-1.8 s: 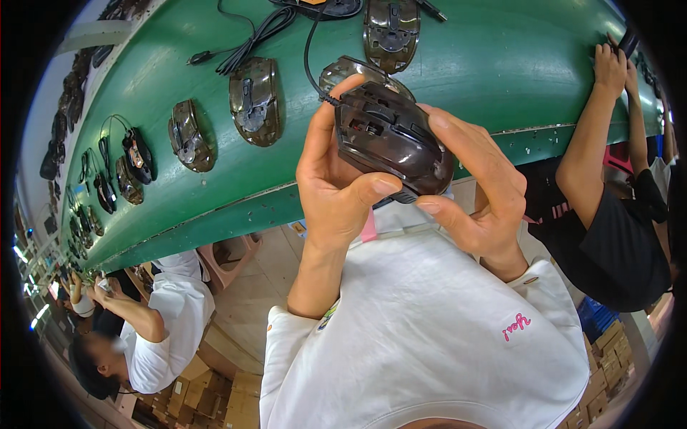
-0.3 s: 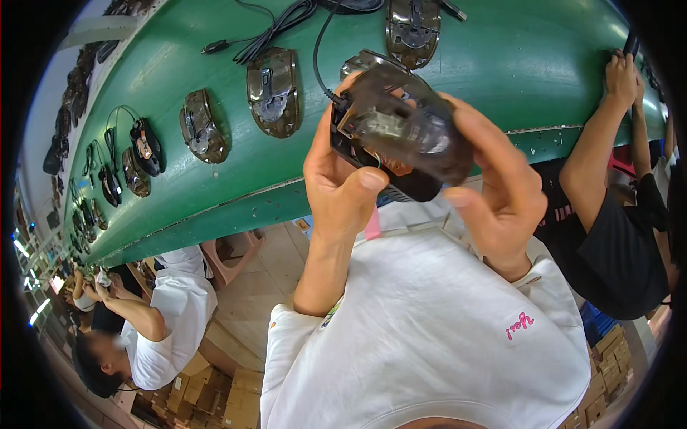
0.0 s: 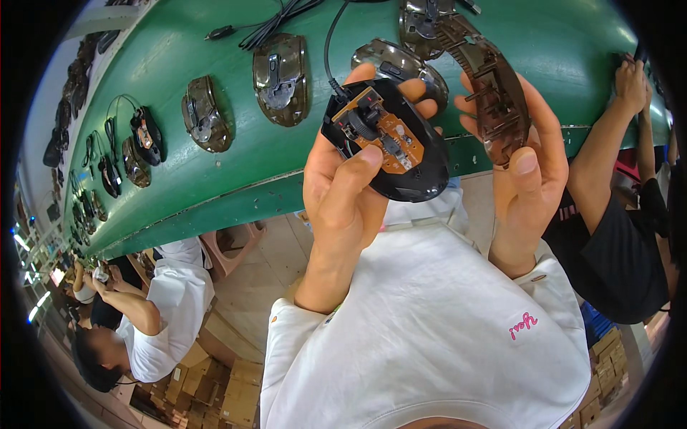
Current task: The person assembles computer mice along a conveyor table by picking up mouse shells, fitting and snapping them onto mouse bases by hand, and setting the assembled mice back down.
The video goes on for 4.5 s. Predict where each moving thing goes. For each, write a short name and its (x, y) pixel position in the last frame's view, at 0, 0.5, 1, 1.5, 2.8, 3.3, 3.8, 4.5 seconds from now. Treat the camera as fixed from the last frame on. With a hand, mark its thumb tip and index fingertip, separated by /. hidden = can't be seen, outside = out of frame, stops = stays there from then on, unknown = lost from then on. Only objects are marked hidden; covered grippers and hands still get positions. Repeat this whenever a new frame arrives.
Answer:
black wired mouse base with orange circuit board: (386, 142) (386, 160) (376, 166) (380, 166) (404, 150) (189, 162) (196, 160) (198, 160)
smoky translucent mouse shell: (488, 88) (496, 90) (488, 89) (483, 90) hidden (113, 31) outside outside
left hand: (382, 146)/(360, 64) (366, 164)/(352, 70) (352, 171)/(344, 78) (375, 171)/(355, 88) (390, 155)/(395, 86) (182, 161)/(169, 130) (187, 158)/(177, 137) (189, 156)/(178, 139)

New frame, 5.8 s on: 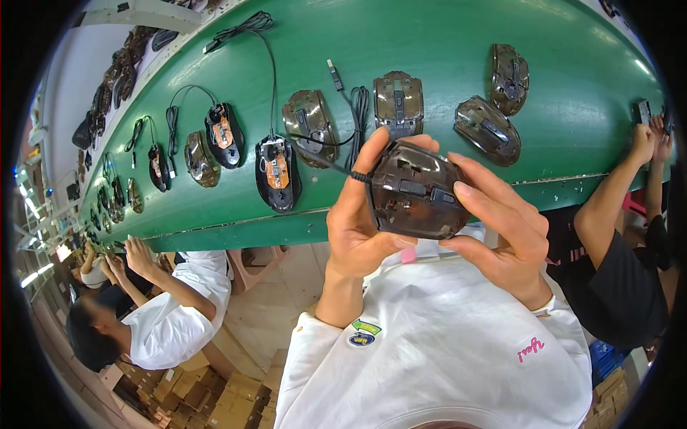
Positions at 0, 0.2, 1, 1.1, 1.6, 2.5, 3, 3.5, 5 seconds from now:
smoky translucent mouse shell: (416, 190) (418, 202) (409, 211) (408, 209) (382, 209) (388, 214) (396, 200) (400, 225) (370, 224)
black wired mouse base with orange circuit board: (413, 194) (416, 206) (405, 215) (403, 214) (381, 214) (391, 219) (396, 204) (401, 233) (367, 232)
right hand: (441, 246)/(450, 192) (441, 255)/(449, 204) (432, 261)/(436, 211) (430, 259)/(434, 210) (407, 256)/(429, 223) (389, 262)/(421, 241) (395, 255)/(425, 238) (431, 245)/(435, 220) (398, 266)/(385, 284)

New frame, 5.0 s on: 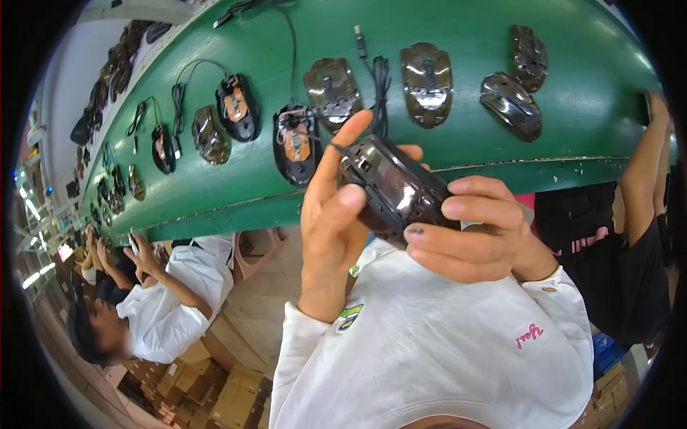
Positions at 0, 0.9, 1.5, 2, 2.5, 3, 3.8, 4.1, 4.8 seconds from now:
smoky translucent mouse shell: (395, 191) (393, 189) (623, 78) (594, 90) stops
black wired mouse base with orange circuit board: (395, 195) (392, 194) (623, 82) (593, 93) stops
smoky translucent mouse shell: (333, 94) (333, 94) (333, 94) (333, 94) (333, 94) (328, 92) (357, 75) (315, 88) (334, 138)
smoky translucent mouse shell: (426, 85) (426, 85) (426, 85) (426, 85) (427, 69) (360, 87) (368, 74) (325, 80) (339, 126)
smoky translucent mouse shell: (511, 106) (511, 106) (511, 106) (511, 106) (502, 97) (507, 116) (490, 156) (400, 249) (440, 297)
smoky translucent mouse shell: (528, 58) (528, 58) (528, 58) (528, 58) (528, 58) (510, 52) (460, 66) (334, 120) (330, 131)
left hand: (356, 194)/(354, 120) (363, 216)/(358, 111) outside (489, 366)/(509, 344) (448, 107)/(451, 68) (403, 123)/(394, 76) (371, 117)/(384, 56) (307, 126)/(291, 62) (312, 133)/(307, 84)
right hand: (424, 235)/(415, 251) (419, 232)/(409, 244) (621, 102)/(634, 90) (591, 119)/(601, 96) (492, 101)/(502, 65) (483, 121)/(499, 81) (420, 165)/(438, 100) (417, 194)/(381, 106) (428, 228)/(439, 150)

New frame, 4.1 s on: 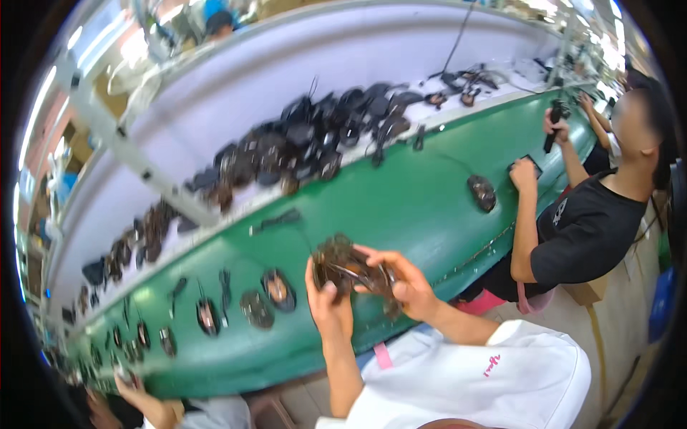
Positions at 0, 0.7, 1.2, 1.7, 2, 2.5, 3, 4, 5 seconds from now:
black wired mouse base with orange circuit board: (325, 302) (325, 302) (325, 302) (325, 302) (325, 302) (356, 290) (365, 283) (374, 280) (358, 303)
smoky translucent mouse shell: (335, 265) (349, 289) (213, 169) (209, 179) hidden hidden hidden hidden hidden
smoky translucent mouse shell: (339, 261) (350, 282) (215, 167) (211, 176) hidden hidden hidden hidden hidden
smoky translucent mouse shell: (386, 287) (415, 302) (421, 293) (418, 296) (426, 264) (385, 265) (358, 278) (366, 277) (353, 298)
smoky translucent mouse shell: (354, 268) (351, 278) (215, 164) (212, 173) hidden hidden hidden hidden hidden
left hand: (335, 284)/(320, 253) (337, 289)/(328, 265) (209, 170)/(204, 169) (214, 169)/(198, 165) (265, 252)/(264, 241) (363, 322)/(351, 301) (374, 324)/(374, 307) (374, 324)/(379, 307) (363, 321)/(342, 288)
right hand: (392, 286)/(369, 262) (405, 306)/(396, 271) (417, 303)/(418, 276) (415, 308)/(418, 282) (447, 244)/(423, 239) (386, 266)/(390, 237) (366, 290)/(357, 266) (379, 290)/(372, 269) (371, 326)/(358, 298)

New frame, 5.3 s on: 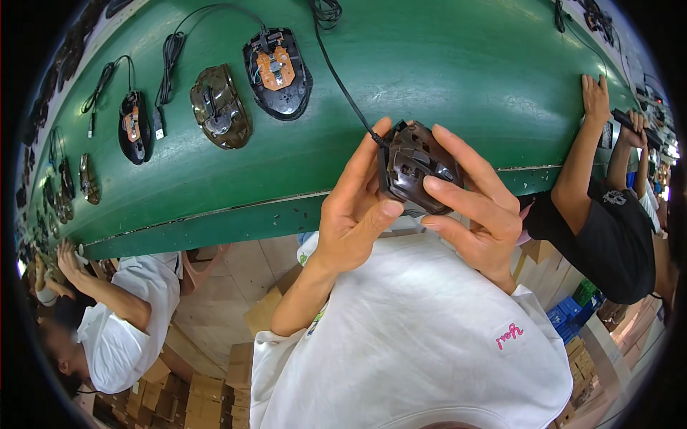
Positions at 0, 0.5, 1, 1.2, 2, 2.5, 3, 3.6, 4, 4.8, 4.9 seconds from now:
black wired mouse base with orange circuit board: (416, 172) (415, 189) (402, 188) (393, 184) (380, 175) (406, 191) (390, 225) (385, 235) (384, 235) (373, 191) (373, 195)
smoky translucent mouse shell: (422, 166) (420, 185) (403, 183) (394, 180) (381, 170) (408, 182) (391, 217) (387, 229) (387, 228) (374, 187) (375, 190)
left hand: (400, 205)/(371, 120) (403, 228)/(379, 129) (391, 223)/(350, 133) (368, 206)/(340, 122) (330, 160)/(357, 131) (360, 191)/(367, 158) (363, 215)/(351, 181) (367, 224)/(349, 194) (362, 217)/(337, 180) (370, 245)/(328, 150) (371, 247)/(326, 153)
right hand: (419, 227)/(421, 185) (417, 242)/(414, 209) (406, 234)/(405, 204) (389, 239)/(391, 191) (392, 215)/(385, 177) (393, 216)/(407, 151) (389, 233)/(403, 197) (389, 232)/(400, 224) (395, 228)/(399, 225) (410, 228)/(425, 102) (398, 233)/(401, 99)

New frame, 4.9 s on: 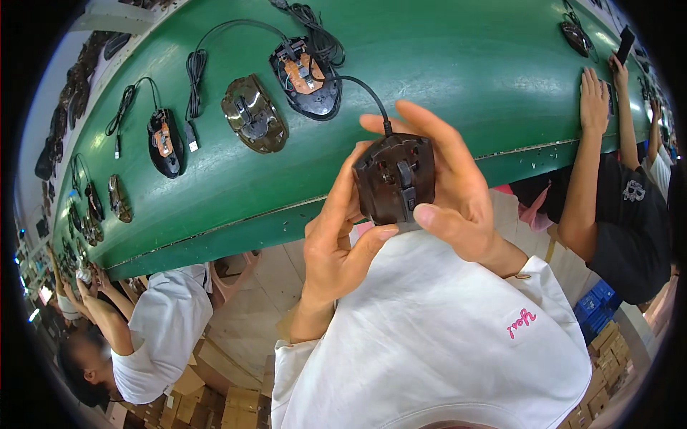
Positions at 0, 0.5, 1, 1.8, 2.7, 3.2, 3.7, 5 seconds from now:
black wired mouse base with orange circuit board: (394, 182) (390, 185) (390, 186) (389, 187) (373, 148) (526, 66) (512, 78) (493, 85)
smoky translucent mouse shell: (395, 178) (391, 181) (391, 182) (389, 183) (374, 143) (527, 62) (513, 74) (494, 80)
smoky translucent mouse shell: (254, 114) (254, 114) (254, 114) (254, 114) (254, 114) (254, 114) (250, 109) (375, 226)
left hand: (397, 229)/(351, 151) (397, 233)/(355, 156) (395, 235)/(355, 156) (392, 234)/(355, 156) (388, 195)/(348, 132) (327, 175)/(294, 132) (283, 140)/(235, 108) (332, 253)/(327, 249)
right hand: (418, 212)/(408, 99) (415, 218)/(389, 119) (415, 221)/(389, 121) (412, 218)/(388, 124) (369, 194)/(352, 154) (498, 85)/(522, 40) (504, 86)/(523, 50) (345, 226)/(363, 145)

